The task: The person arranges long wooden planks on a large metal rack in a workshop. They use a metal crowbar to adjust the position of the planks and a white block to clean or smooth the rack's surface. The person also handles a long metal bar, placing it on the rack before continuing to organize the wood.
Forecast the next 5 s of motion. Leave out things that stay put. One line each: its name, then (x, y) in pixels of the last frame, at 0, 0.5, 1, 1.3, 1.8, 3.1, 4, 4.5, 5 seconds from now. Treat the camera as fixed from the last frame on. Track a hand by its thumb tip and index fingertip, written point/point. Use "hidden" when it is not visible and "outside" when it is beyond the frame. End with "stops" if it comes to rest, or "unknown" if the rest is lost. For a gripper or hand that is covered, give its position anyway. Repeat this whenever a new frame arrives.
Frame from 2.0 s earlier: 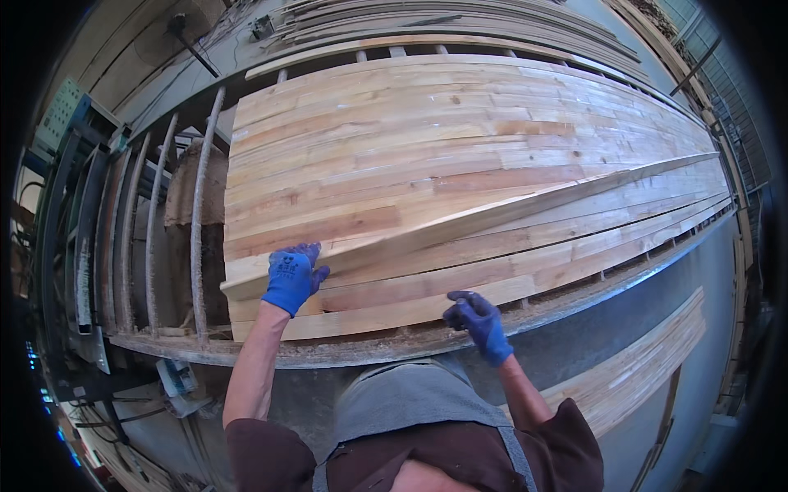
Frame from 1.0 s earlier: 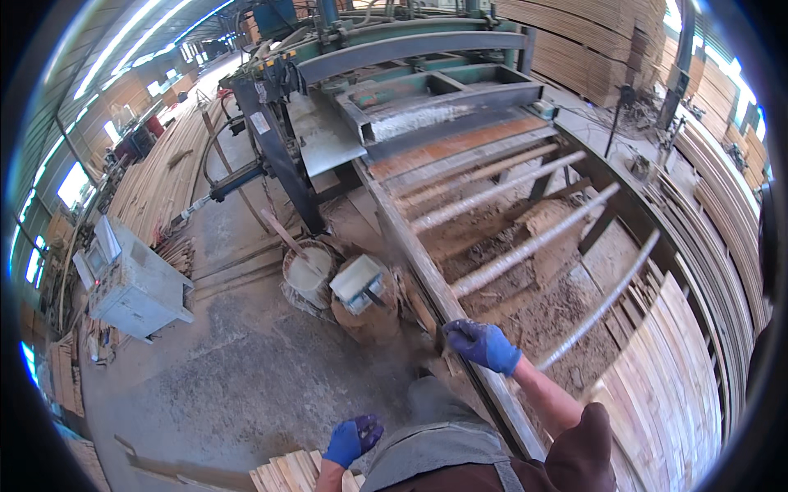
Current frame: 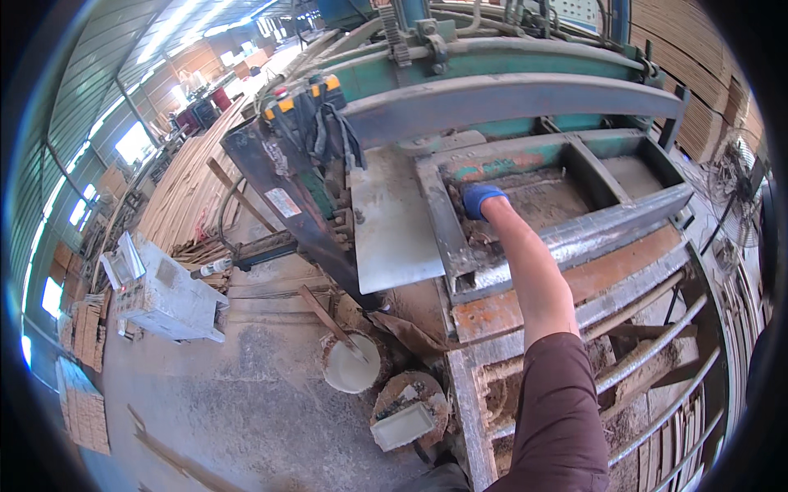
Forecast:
hooked metal bar with T-handle: (515, 186) (489, 179) outside hidden hidden hidden hidden hidden hidden
left hand: (360, 475)/(355, 470) (356, 425)/(365, 424) outside unknown
right hand: (465, 206)/(466, 200) (505, 190)/(512, 191) outside unknown

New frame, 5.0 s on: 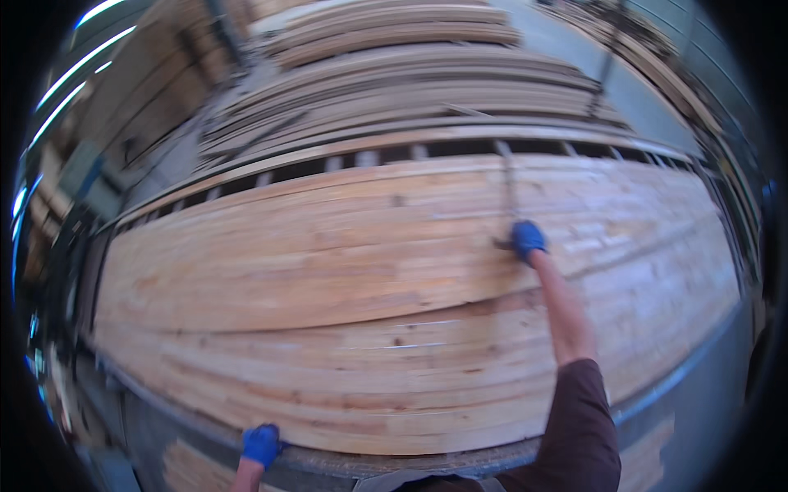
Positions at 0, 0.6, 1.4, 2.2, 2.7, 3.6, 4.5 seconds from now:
hooked metal bar with T-handle: (508, 193) (485, 321) (354, 362) (353, 296) (313, 296) (288, 260) (437, 382)
long narrow wooden plank: (406, 304) (315, 314) (435, 296) (419, 238) (284, 234) (234, 191) hidden
panel of side-by-side wooden planks: (406, 289) (318, 400) (318, 400) (318, 400) (318, 400) (318, 400) (344, 407)
left hand: (287, 447)/(275, 439) (253, 337)/(244, 315) (214, 332)/(206, 303) (214, 298)/(207, 273) (236, 258)/(230, 236) (234, 354)/(229, 340) (293, 435)/(280, 425)
right hand: (506, 241)/(514, 238) (493, 381)/(489, 388) (349, 410)/(346, 410) (348, 338)/(344, 343) (327, 339)/(326, 350) (304, 294)/(308, 306) (442, 448)/(463, 431)

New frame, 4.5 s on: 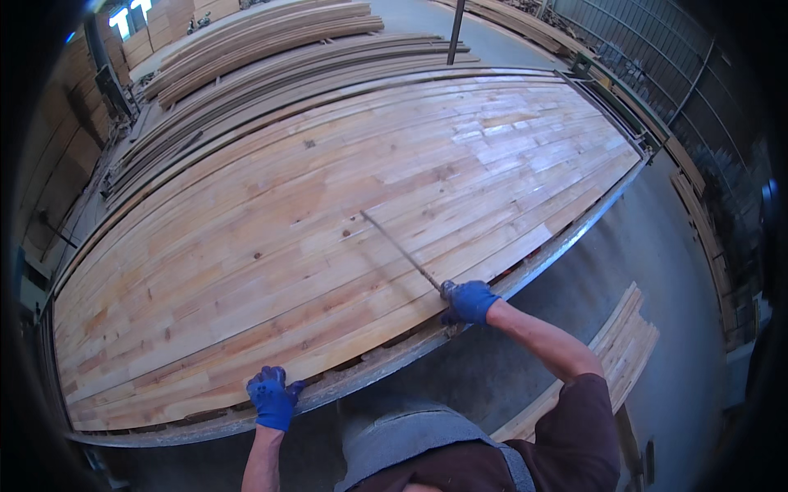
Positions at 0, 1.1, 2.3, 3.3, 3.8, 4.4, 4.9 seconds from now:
hooked metal bar with T-handle: (406, 256) (402, 279) hidden hidden hidden hidden hidden
panel of side-by-side wooden planks: (351, 221) (158, 333) (148, 261) stops
left hand: (301, 385)/(283, 376) (324, 382)/(307, 375) unknown
right hand: (444, 317)/(452, 294) (447, 325)/(459, 323) (117, 486)/(124, 488) unknown

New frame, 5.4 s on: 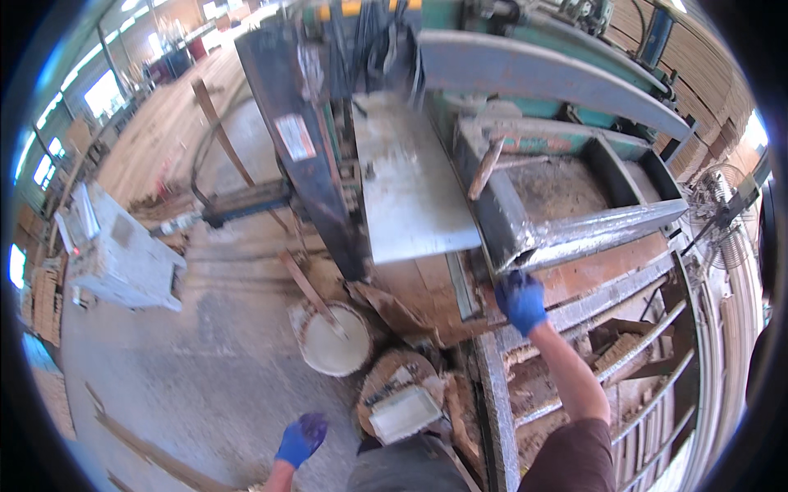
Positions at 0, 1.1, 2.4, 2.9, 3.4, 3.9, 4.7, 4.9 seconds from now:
panel of side-by-side wooden planks: (677, 474) (677, 474) hidden outside outside outside outside outside
left hand: (322, 428)/(320, 418) (421, 99)/(432, 71) (312, 432)/(313, 430) (301, 424)/(302, 425) (308, 423)/(312, 423) (317, 427)/(318, 423) (343, 418)/(345, 413) (353, 423)/(357, 419)
right hand: (500, 291)/(506, 291) outside outside (554, 451)/(559, 455) (539, 421)/(545, 424) outside (550, 461)/(553, 464) outside

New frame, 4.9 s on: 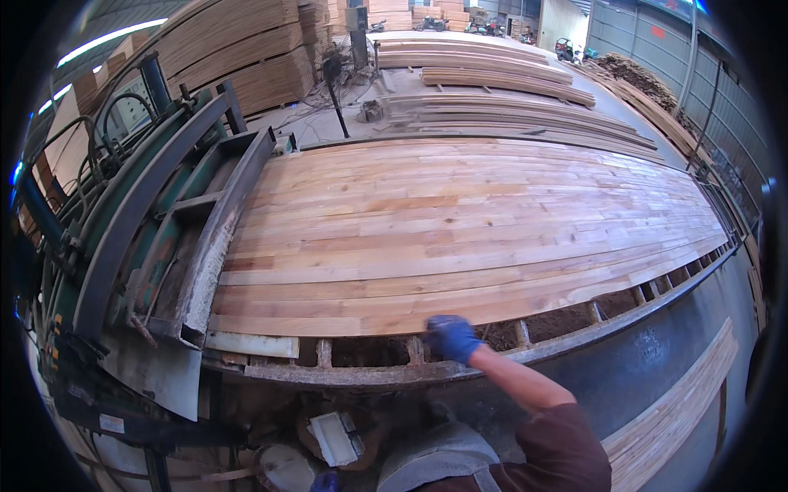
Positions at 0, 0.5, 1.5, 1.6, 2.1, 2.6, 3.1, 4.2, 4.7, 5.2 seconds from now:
hooked metal bar with T-handle: (155, 295) (155, 295) (155, 295) (155, 295) (155, 295) hidden hidden (165, 293) (133, 261) (523, 224)
panel of side-by-side wooden planks: (480, 224) (472, 214) (453, 192) (434, 199) (434, 199) (415, 221) (492, 218) (500, 253) stops
left hand: (335, 477)/(334, 474) (352, 425)/(351, 420) (370, 422)/(355, 423) (378, 430)/(363, 430) (140, 363)/(120, 361) unknown
right hand: (428, 336)/(435, 332) (524, 323)/(532, 315) (448, 297)/(448, 291) (472, 283)/(475, 277) (476, 330)/(481, 325) (404, 331)/(416, 328) (405, 344)/(411, 341) (456, 336)/(459, 334) (427, 332)/(426, 327) (494, 273)/(481, 260)

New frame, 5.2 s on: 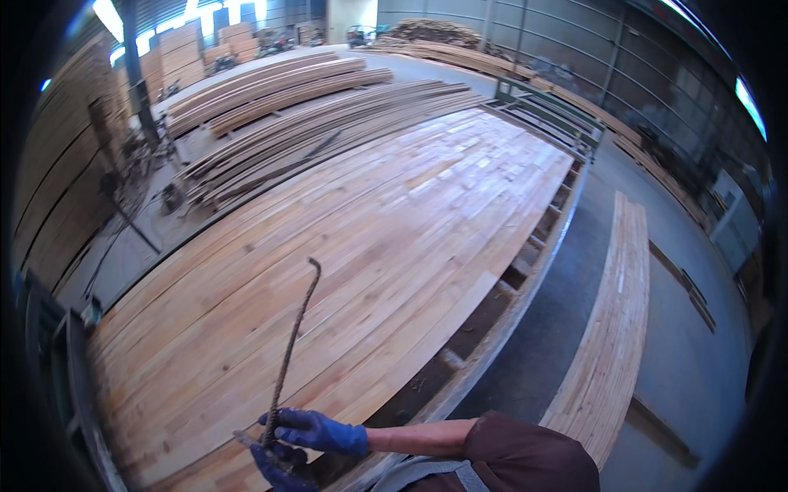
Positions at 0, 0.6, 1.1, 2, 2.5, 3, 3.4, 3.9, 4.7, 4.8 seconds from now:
hooked metal bar with T-handle: (291, 347) (504, 329) (386, 409) hidden hidden outside hidden outside (589, 474) (601, 440)
left hand: (252, 452)/(250, 438) (499, 346)/(498, 345) outside unknown
right hand: (282, 435)/(265, 421) (509, 316)/(503, 316) (469, 440)/(467, 441) outside outside unknown

